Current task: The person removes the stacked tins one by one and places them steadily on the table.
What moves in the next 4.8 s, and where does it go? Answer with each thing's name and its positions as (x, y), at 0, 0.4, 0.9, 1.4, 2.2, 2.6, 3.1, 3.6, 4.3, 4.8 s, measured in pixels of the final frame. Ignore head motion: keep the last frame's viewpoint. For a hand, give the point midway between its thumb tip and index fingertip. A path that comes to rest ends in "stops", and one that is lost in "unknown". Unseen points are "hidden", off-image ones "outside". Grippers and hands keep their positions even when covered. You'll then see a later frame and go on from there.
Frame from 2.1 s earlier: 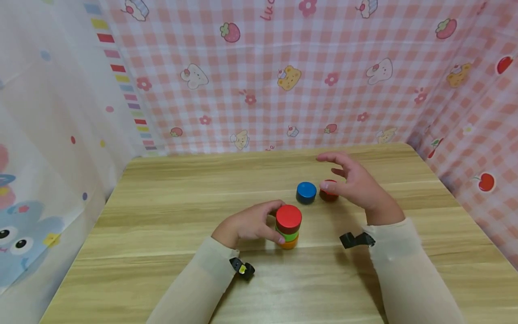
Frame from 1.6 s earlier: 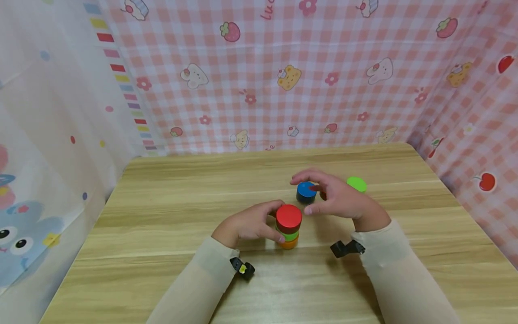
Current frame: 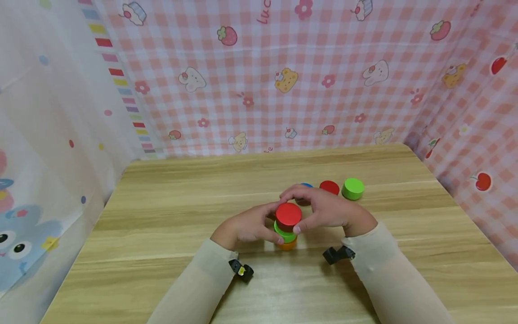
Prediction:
red round tin: (288, 217) (294, 210) (303, 200) (314, 191) (331, 180) (340, 176) (353, 172) (362, 172) (373, 175) (376, 181)
right hand: (284, 214) (289, 207) (297, 197) (306, 189) (323, 178) (332, 173) (344, 169) (353, 168) (363, 171) (368, 177)

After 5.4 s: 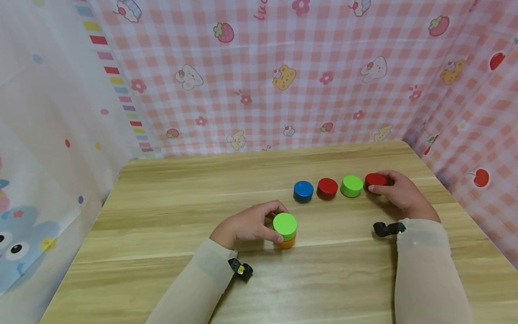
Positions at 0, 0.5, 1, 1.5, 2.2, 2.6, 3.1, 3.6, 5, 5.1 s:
right hand: (366, 179) (368, 181) (372, 163) (354, 151) (313, 171) (299, 182) (289, 195) (285, 206) (283, 222) (284, 221)

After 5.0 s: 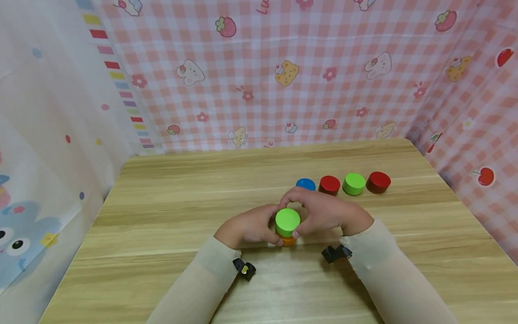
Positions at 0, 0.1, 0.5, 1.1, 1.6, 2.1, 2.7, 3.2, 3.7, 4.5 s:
green round tin: (287, 222) (288, 221) (294, 212) (305, 199) (319, 187) (329, 181) (336, 177) (343, 174) (351, 171) (372, 169)
right hand: (284, 220) (285, 219) (291, 211) (301, 198) (314, 186) (323, 180) (330, 176) (336, 173) (343, 170) (364, 167)

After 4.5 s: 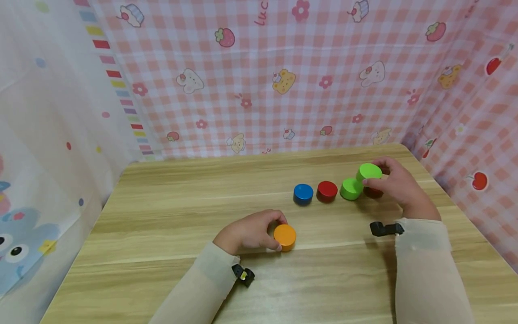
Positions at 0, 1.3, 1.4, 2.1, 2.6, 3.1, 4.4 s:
green round tin: (369, 174) (400, 176) (401, 177) (401, 183) stops
orange round tin: (285, 238) (285, 238) (285, 238) (285, 238) (285, 235) (281, 225) (278, 198)
left hand: (282, 236) (283, 236) (282, 236) (283, 236) (282, 234) (280, 223) (277, 196)
right hand: (360, 172) (390, 173) (391, 174) (394, 180) (392, 182) stops

